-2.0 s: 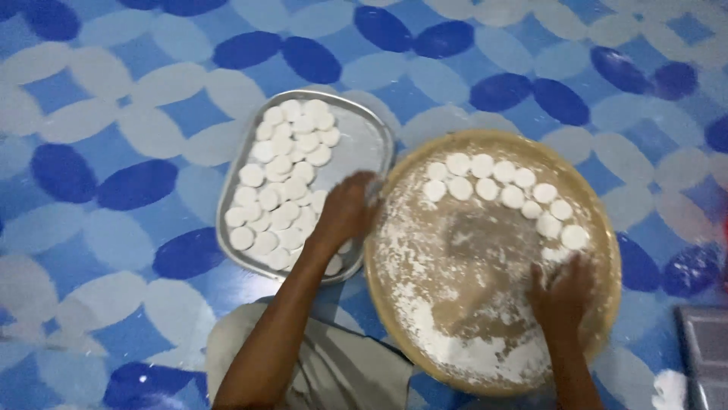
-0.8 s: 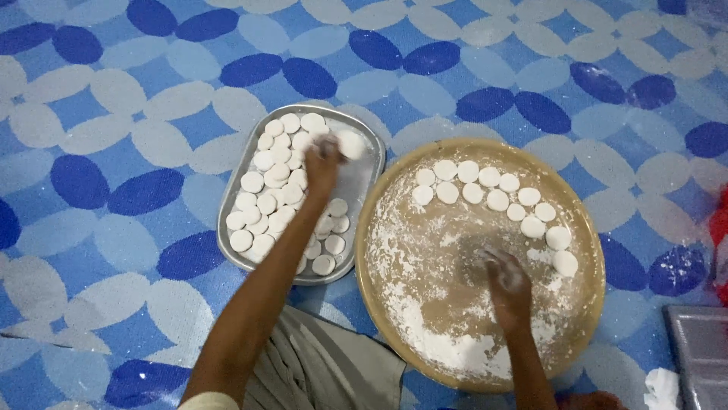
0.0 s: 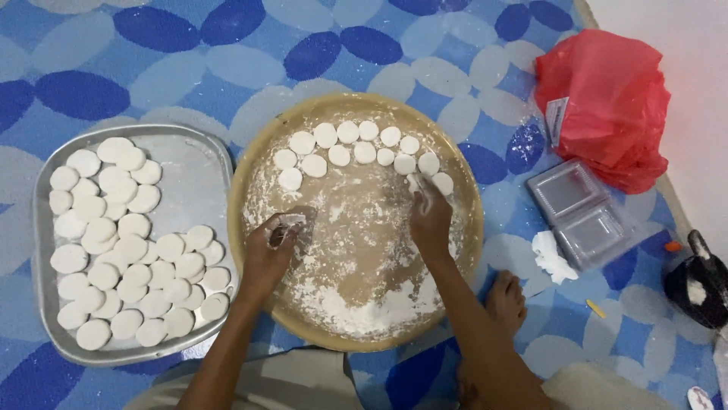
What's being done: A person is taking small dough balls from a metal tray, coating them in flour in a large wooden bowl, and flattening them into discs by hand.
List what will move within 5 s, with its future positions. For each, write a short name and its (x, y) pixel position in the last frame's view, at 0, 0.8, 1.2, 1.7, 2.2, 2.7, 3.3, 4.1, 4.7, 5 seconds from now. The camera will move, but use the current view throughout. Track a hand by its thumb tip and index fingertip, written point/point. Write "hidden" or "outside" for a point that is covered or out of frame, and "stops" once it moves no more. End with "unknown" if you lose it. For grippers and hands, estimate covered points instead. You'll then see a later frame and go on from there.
white dough disc: hidden hidden hidden hidden (273, 216) (402, 197) hidden hidden (391, 186) (391, 186)
white dough disc: hidden hidden hidden hidden hidden hidden hidden hidden (237, 203) (349, 245)
left hand: (299, 234)/(305, 226) (246, 227)/(229, 202) (170, 237)/(131, 217) (136, 261)/(94, 250) (270, 216)/(264, 212) (300, 218)/(297, 210) (262, 217)/(256, 205) (137, 214)/(112, 193) (242, 203)/(236, 202) (343, 249)/(338, 232)
right hand: (418, 189)/(420, 175) (380, 214)/(409, 180) (391, 223)/(408, 190) (405, 237)/(425, 218) (380, 248)/(366, 228) (401, 200)/(415, 194) (353, 220)/(381, 188) (348, 218)/(381, 183) (342, 232)/(361, 213) (351, 252)/(358, 247)

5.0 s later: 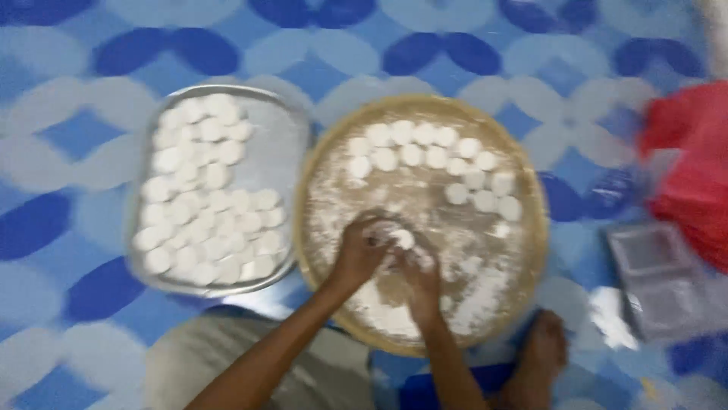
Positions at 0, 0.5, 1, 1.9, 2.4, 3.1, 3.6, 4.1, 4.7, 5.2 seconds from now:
white dough disc: (402, 238) (449, 188) (445, 186) (439, 182) stops
white dough disc: hidden hidden hidden (212, 106) (251, 114) (436, 232) (463, 167) (422, 179) stops
left hand: (395, 240)/(395, 223) (367, 206)/(373, 198) (322, 181)/(321, 167) (239, 125)/(223, 103) (257, 126)/(248, 104) (402, 238)/(388, 207) (382, 228)/(377, 229) (371, 220)/(371, 222) (372, 223)/(370, 225) (353, 212)/(346, 198)
right hand: (401, 245)/(407, 243) (426, 205)/(445, 187) (393, 210)/(433, 183) (463, 244)/(478, 232) (437, 252)/(442, 235) (441, 235)/(445, 230) (459, 183)/(463, 165) (377, 229)/(415, 194) (390, 212)/(440, 182) (410, 212)/(458, 185)

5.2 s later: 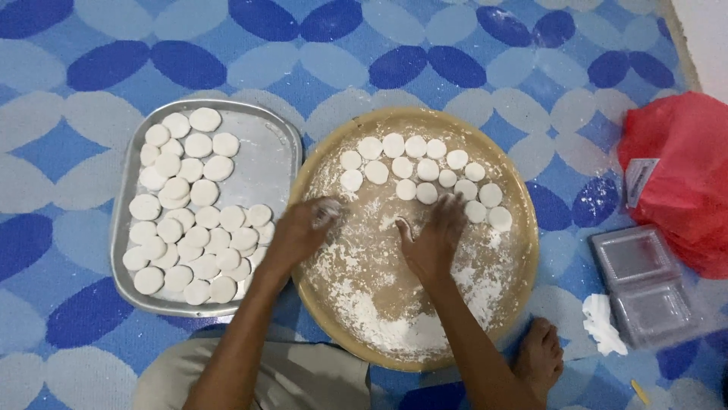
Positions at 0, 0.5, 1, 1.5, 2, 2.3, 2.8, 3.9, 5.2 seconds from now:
white dough disc: hidden hidden (277, 191) (404, 212) (392, 190) stops
left hand: (339, 222)/(332, 207) (262, 197)/(242, 178) (280, 204)/(268, 179) (339, 198)/(337, 178) (340, 203)/(334, 183) (334, 208)/(322, 185) (256, 196)/(227, 173) (342, 211)/(339, 191) (295, 198)/(284, 183)
right hand: (397, 220)/(446, 193) (427, 244)/(464, 209) (427, 265)/(417, 251) (405, 216)/(411, 212) (350, 240)/(386, 201) (343, 227)/(380, 189) (343, 228)/(375, 184) (396, 236)/(403, 230) (320, 236)/(354, 200)

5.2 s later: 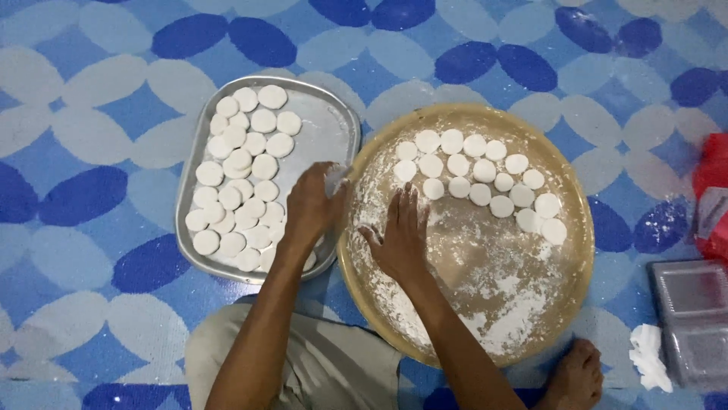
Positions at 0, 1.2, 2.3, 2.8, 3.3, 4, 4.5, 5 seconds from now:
white dough disc: hidden (438, 263) (560, 261) stops
white dough disc: hidden hidden hidden hidden hidden hidden (373, 206) (442, 273)
left hand: (341, 186)/(332, 170) (432, 259)/(432, 239) (410, 248)/(411, 224) (399, 245)/(405, 220) (350, 195)/(346, 179) (287, 242)/(294, 219) (389, 227)/(382, 224) (453, 277)/(457, 262)
right hand: (359, 226)/(395, 194) (444, 266)/(446, 260) (499, 270)/(549, 265) unknown

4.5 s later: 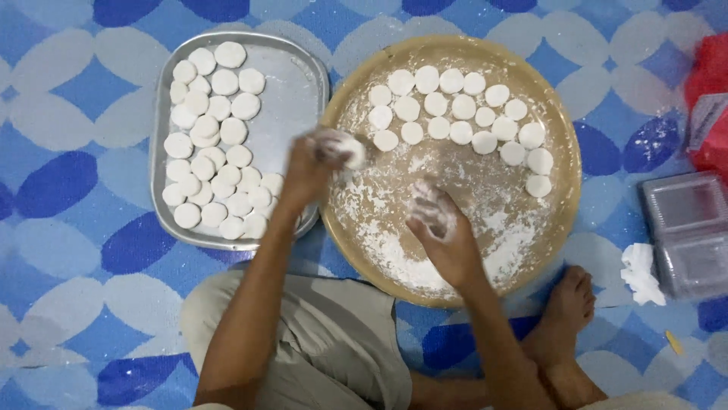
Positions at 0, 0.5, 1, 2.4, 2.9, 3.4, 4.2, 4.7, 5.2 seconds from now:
white dough disc: (350, 153) (431, 214) hidden (525, 180) stops
white dough disc: hidden hidden hidden hidden (303, 165) (374, 156) (502, 176) stops
left hand: (353, 158)/(348, 156) (425, 204)/(429, 191) (418, 186)/(427, 175) (285, 183)/(290, 162) (301, 172)/(298, 161) (354, 159)/(361, 147) (400, 193)/(400, 173) (397, 190)/(397, 166) (393, 189)/(393, 167)
right hand: (407, 221)/(418, 196) (446, 201)/(446, 199) (534, 179)/(548, 159) (476, 215)/(512, 191) (461, 216)/(484, 193) (373, 170)/(382, 160) (471, 198)/(510, 174) (451, 197)/(500, 169) (453, 196)/(499, 169)

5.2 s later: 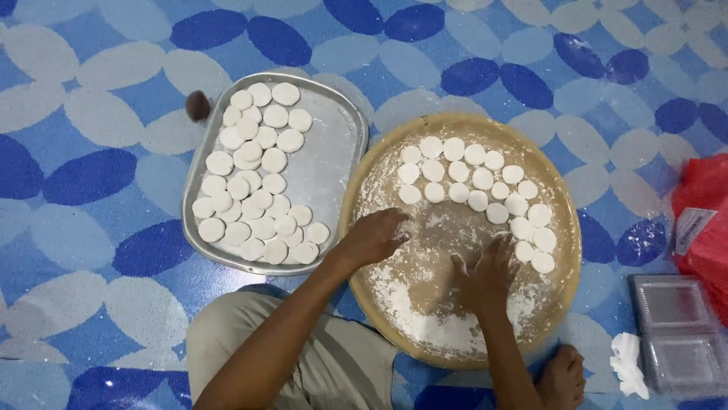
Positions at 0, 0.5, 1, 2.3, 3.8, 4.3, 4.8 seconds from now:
white dough disc: (290, 140) (290, 140) hidden (425, 195) hidden hidden (550, 297)
white dough disc: (316, 232) (316, 232) (316, 232) (316, 232) hidden hidden (358, 221)
left hand: (404, 240)/(405, 219) (329, 181)/(316, 159) (302, 161)/(288, 131) (413, 193)/(399, 190) (343, 189)/(339, 168) (318, 228)/(316, 217) (362, 227)/(363, 215)
right hand: (456, 256)/(500, 238) (459, 256)/(502, 238) (461, 266)/(497, 244) (454, 258)/(447, 244) (491, 282)/(539, 284) (492, 290)/(535, 279) (459, 277)/(468, 266)

